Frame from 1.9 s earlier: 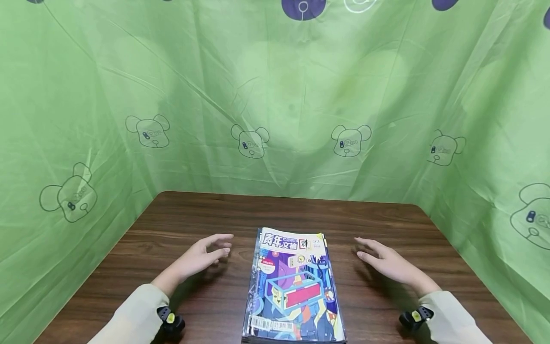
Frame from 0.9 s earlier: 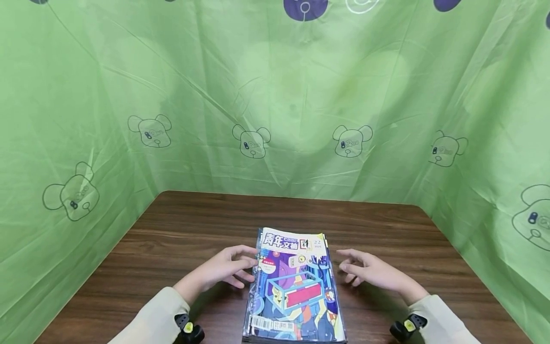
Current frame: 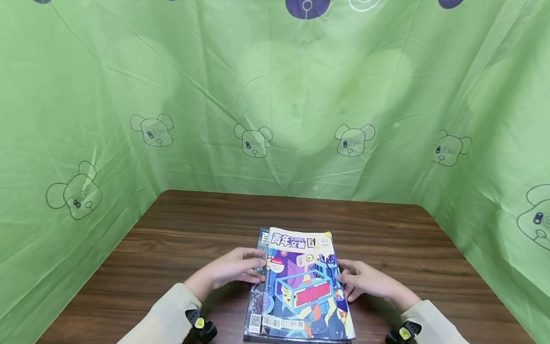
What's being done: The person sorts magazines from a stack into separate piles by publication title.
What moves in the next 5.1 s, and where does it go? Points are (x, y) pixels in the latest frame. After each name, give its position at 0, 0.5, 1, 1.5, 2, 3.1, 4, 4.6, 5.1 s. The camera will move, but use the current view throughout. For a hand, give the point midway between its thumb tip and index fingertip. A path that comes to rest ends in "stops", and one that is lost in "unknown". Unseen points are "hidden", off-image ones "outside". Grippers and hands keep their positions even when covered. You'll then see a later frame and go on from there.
colorful Youth Digest magazine: (304, 280) (307, 279) (309, 276) (312, 274) (324, 270) (367, 268) (389, 270) (389, 273) (387, 275)
left hand: (263, 261) (268, 266) (274, 267) (276, 265) (289, 260) (332, 262) (358, 269) (361, 277) (363, 280)
right hand: (336, 272) (340, 270) (339, 268) (340, 265) (352, 262) (399, 257) (427, 264) (425, 267) (424, 271)

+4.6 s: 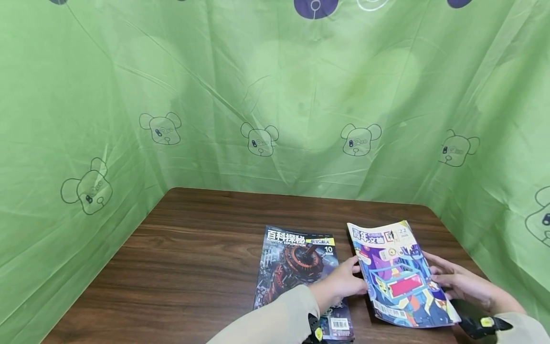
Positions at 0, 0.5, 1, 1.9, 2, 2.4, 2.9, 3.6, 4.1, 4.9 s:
left hand: (366, 276) (368, 279) (364, 273) (341, 263) (336, 262) (314, 258) (287, 253) (260, 258) (260, 263) (264, 261)
right hand: (430, 268) (429, 271) (425, 269) (382, 260) (376, 260) (359, 260) (347, 262) (341, 268) (338, 268) (339, 263)

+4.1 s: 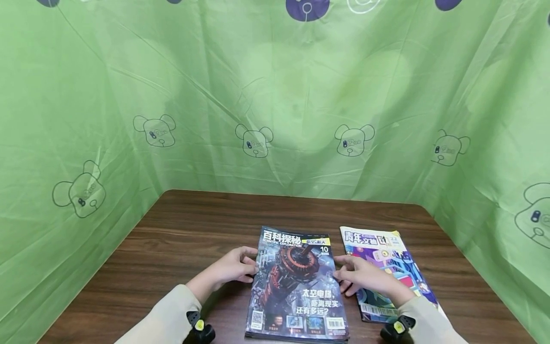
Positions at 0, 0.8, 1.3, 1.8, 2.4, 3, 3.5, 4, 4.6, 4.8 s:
dark science magazine: (297, 280) (300, 277) (300, 277) (292, 274) (270, 269) (245, 267) (228, 263) (216, 261) (209, 263) (208, 264)
left hand: (256, 264) (259, 262) (260, 263) (252, 259) (232, 252) (206, 249) (189, 244) (177, 242) (172, 244) (170, 245)
right hand: (333, 268) (334, 263) (335, 262) (328, 259) (307, 253) (281, 252) (265, 249) (254, 250) (246, 252) (245, 251)

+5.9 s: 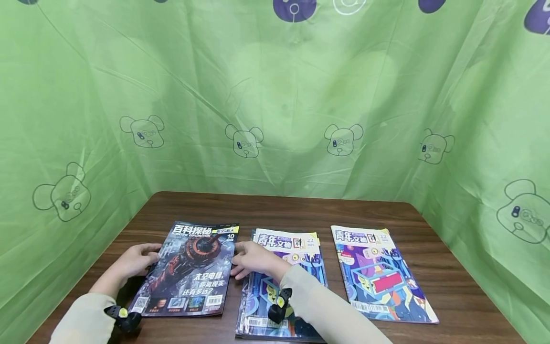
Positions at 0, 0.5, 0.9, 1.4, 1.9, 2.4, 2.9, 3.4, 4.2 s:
left hand: (155, 253) (157, 252) (165, 246) (184, 247) (207, 249) (225, 253) (240, 255) (246, 258) (254, 260)
right hand: (230, 256) (229, 257) (239, 252) (257, 253) (271, 258) (286, 257) (303, 258) (316, 259) (323, 262)

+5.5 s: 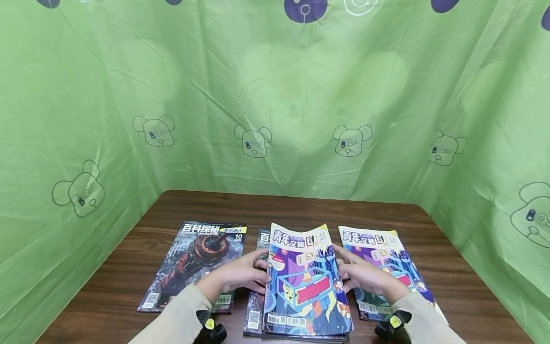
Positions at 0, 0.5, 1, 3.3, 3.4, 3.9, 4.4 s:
colorful Youth Digest magazine: (304, 277) (303, 272) (306, 265) (384, 259) (386, 259) (389, 264) (387, 270)
left hand: (268, 265) (266, 261) (269, 256) (348, 262) (349, 263) (355, 268) (358, 273)

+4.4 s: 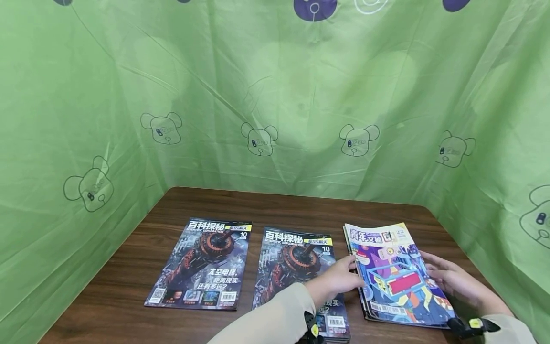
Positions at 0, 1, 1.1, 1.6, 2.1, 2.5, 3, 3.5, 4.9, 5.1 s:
left hand: (363, 273) (364, 273) (364, 272) (352, 263) (333, 257) (317, 253) (295, 253) (276, 253) (260, 264) (261, 264)
right hand: (420, 261) (426, 267) (426, 266) (415, 261) (396, 254) (380, 254) (360, 255) (349, 258) (340, 267) (340, 267)

